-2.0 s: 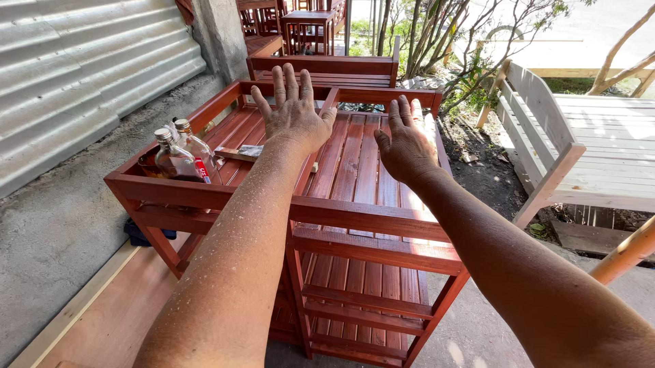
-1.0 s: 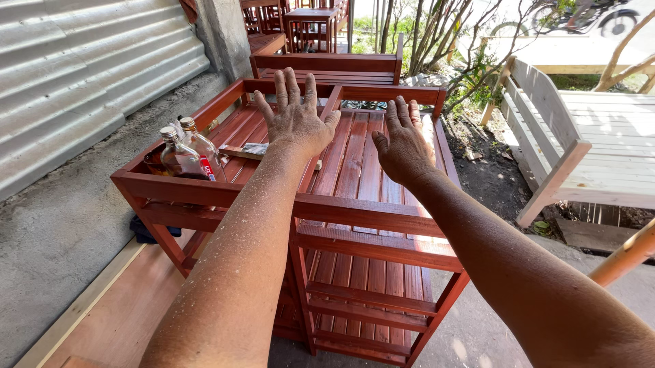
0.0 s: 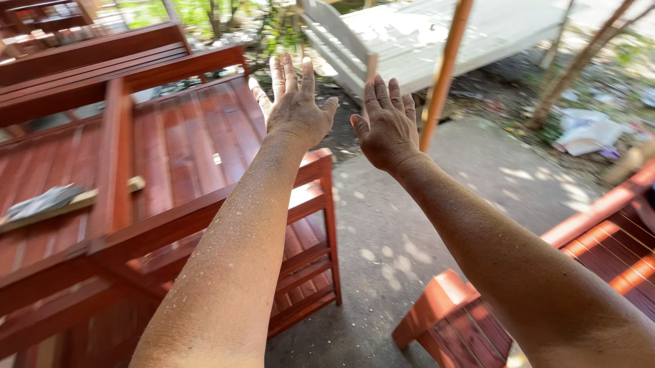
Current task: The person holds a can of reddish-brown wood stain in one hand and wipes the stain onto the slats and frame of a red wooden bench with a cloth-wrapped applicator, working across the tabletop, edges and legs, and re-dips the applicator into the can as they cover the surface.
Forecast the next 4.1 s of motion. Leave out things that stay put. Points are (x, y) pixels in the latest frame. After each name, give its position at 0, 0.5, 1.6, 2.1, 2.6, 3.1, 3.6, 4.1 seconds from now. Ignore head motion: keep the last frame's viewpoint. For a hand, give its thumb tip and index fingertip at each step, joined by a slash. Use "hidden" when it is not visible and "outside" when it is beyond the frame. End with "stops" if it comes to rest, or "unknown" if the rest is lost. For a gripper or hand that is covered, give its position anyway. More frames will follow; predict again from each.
left hand: (335, 101)/(305, 61) (544, 130)/(537, 75) unknown
right hand: (349, 114)/(369, 75) (548, 149)/(603, 117) unknown

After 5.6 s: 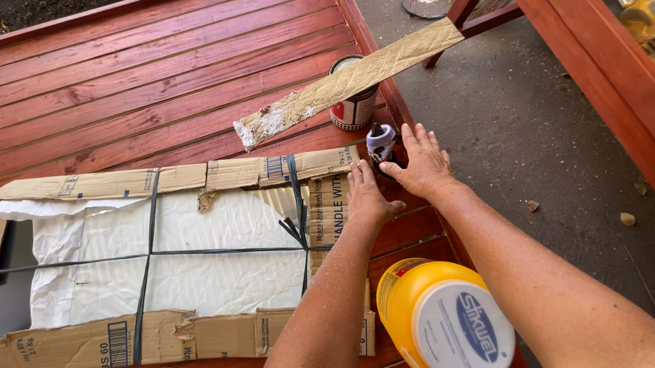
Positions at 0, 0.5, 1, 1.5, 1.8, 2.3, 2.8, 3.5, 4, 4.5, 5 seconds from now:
open can of wood stain: (385, 170) (390, 175) (402, 180) (432, 214) (482, 272) (590, 363) outside outside outside outside outside
cloth-wrapped brush: (381, 143) (386, 143) (408, 135) (458, 151) (564, 215) hidden hidden hidden hidden hidden outside
left hand: (403, 209)/(358, 160) (416, 189)/(373, 158) (429, 214)/(381, 148) (439, 240)/(380, 150) (474, 280)/(442, 182) (539, 331)/(541, 234) outside/(557, 319) outside outside outside outside
right hand: (380, 169)/(407, 123) (374, 168)/(403, 134) (387, 153)/(429, 135) (418, 168)/(453, 143) (464, 200)/(502, 169) (568, 312)/(613, 272) outside outside outside outside outside

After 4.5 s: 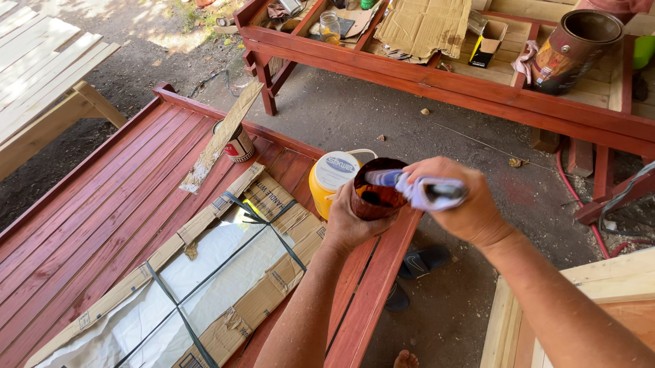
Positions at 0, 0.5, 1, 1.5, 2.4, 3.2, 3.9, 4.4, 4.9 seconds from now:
open can of wood stain: (380, 189) (378, 211) (363, 205) (353, 210) (329, 243) (275, 307) (307, 260) (320, 232) (323, 222)
cloth-wrapped brush: (414, 187) (452, 178) (429, 219) (414, 219) (388, 272) outside (360, 320) (400, 246) (423, 202)
left hand: (395, 217)/(372, 178) (381, 241)/(358, 194) (376, 229)/(345, 192) (364, 231)/(331, 198) (342, 263)/(307, 236) (294, 328)/(247, 303) (320, 278)/(280, 257) (334, 251)/(295, 230) (342, 239)/(301, 217)
right hand: (408, 200)/(415, 184) (479, 171)/(468, 171) (429, 218)/(433, 209) (415, 221)/(412, 210) (386, 283)/(385, 273) outside (357, 318)/(356, 312) (405, 248)/(399, 237) (425, 202)/(419, 198)

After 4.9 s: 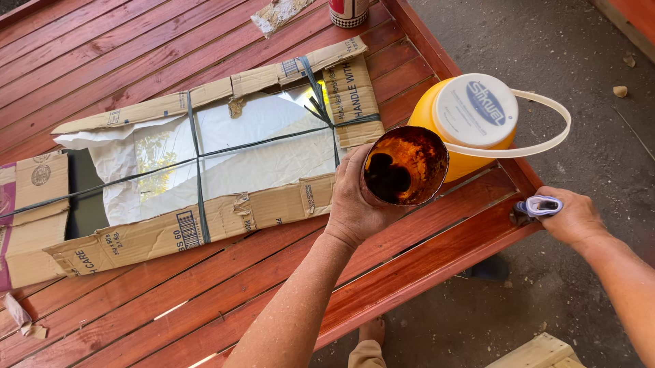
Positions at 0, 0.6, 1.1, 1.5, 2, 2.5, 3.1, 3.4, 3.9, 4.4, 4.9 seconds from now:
open can of wood stain: (404, 167) (403, 167) (406, 164) (379, 174) (273, 217) (159, 270) (133, 261) (107, 276) (73, 299) (81, 312) (213, 237)
cloth-wrapped brush: (534, 209) (518, 216) (533, 204) (490, 228) (329, 319) outside (367, 285) (380, 271) (239, 357) (220, 358) (326, 302)
left hand: (413, 202)/(379, 144) (408, 201)/(376, 145) (413, 200)/(380, 141) (389, 206)/(352, 154) (286, 245)/(234, 200) (182, 294)/(111, 263) (168, 277)/(86, 263) (147, 291)/(56, 281) (111, 316)/(19, 304) (120, 324)/(32, 315) (237, 263)/(174, 233)
right hand: (536, 211)/(532, 200) (521, 216)/(509, 205) (525, 207)/(534, 196) (479, 232)/(491, 225) (324, 324)/(327, 321) outside (361, 286)/(364, 276) (380, 274)/(375, 266) (241, 365)/(235, 356) (219, 360)/(217, 350) (322, 302)/(322, 293)

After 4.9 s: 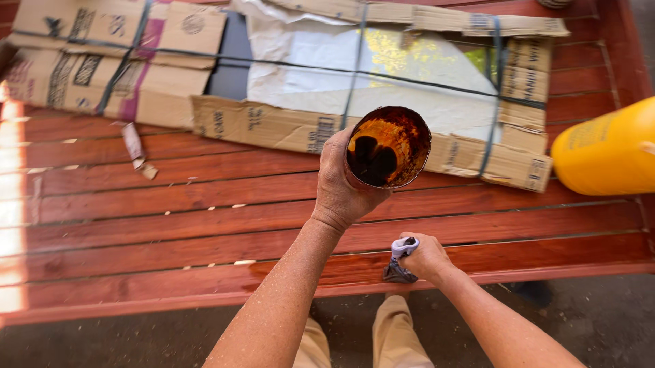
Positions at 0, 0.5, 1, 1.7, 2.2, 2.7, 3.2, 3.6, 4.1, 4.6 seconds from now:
open can of wood stain: (388, 148) (511, 138) (516, 133) (515, 129) (432, 136) (240, 154) (110, 200) (98, 191) (175, 162) (150, 156)
cloth-wrapped brush: (401, 258) (513, 254) (609, 252) (619, 254) (494, 264) (336, 273) (241, 270) (241, 260) (376, 256) (375, 269)
left hand: (390, 182)/(361, 128) (507, 175)/(488, 113) (512, 163)/(499, 106) (513, 160)/(493, 103) (435, 167)/(404, 114) (257, 178)/(197, 139) (146, 224)/(60, 197) (136, 211)/(47, 192) (206, 181)/(129, 152) (173, 177)/(107, 141)
right hand: (398, 255)/(400, 248) (510, 254)/(513, 243) (603, 248)/(603, 230) (613, 256)/(606, 252) (496, 270)/(489, 261) (340, 279)/(335, 274) (241, 276)/(238, 270) (233, 263)/(238, 254) (368, 248)/(377, 243) (361, 266)/(378, 258)

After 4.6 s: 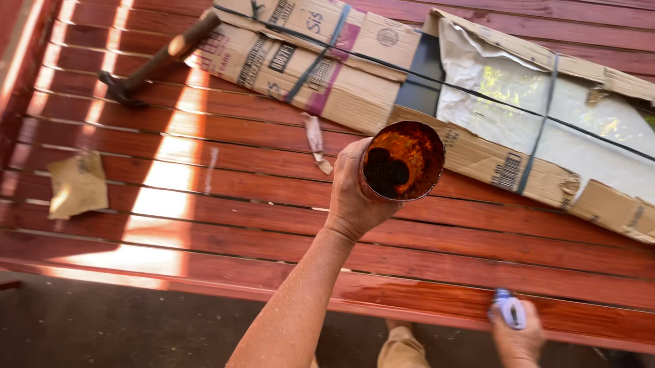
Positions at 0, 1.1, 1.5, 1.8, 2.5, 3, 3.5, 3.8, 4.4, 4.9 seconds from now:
open can of wood stain: (402, 162) (324, 164) (347, 178) (344, 169) (209, 150) (208, 156) (269, 170) (276, 171) (195, 157) (119, 145)
cloth-wrapped brush: (508, 309) (345, 285) (458, 296) (426, 294) (238, 282) (201, 272) (390, 296) (432, 300) (227, 280) (135, 270)
left hand: (404, 185)/(375, 140) (330, 194)/(296, 136) (347, 207)/(323, 149) (346, 199)/(320, 141) (220, 184)/(182, 123) (216, 187)/(184, 128) (272, 200)/(250, 143) (281, 200)/(256, 144) (194, 191)/(175, 129) (125, 177)/(93, 116)
right hand: (490, 302)/(510, 299) (340, 285)/(347, 277) (453, 290)/(459, 288) (424, 294)/(420, 277) (236, 286)/(236, 279) (193, 274)/(198, 264) (388, 288)/(400, 286) (423, 289)/(439, 297) (225, 280)/(230, 278) (127, 272)/(133, 266)

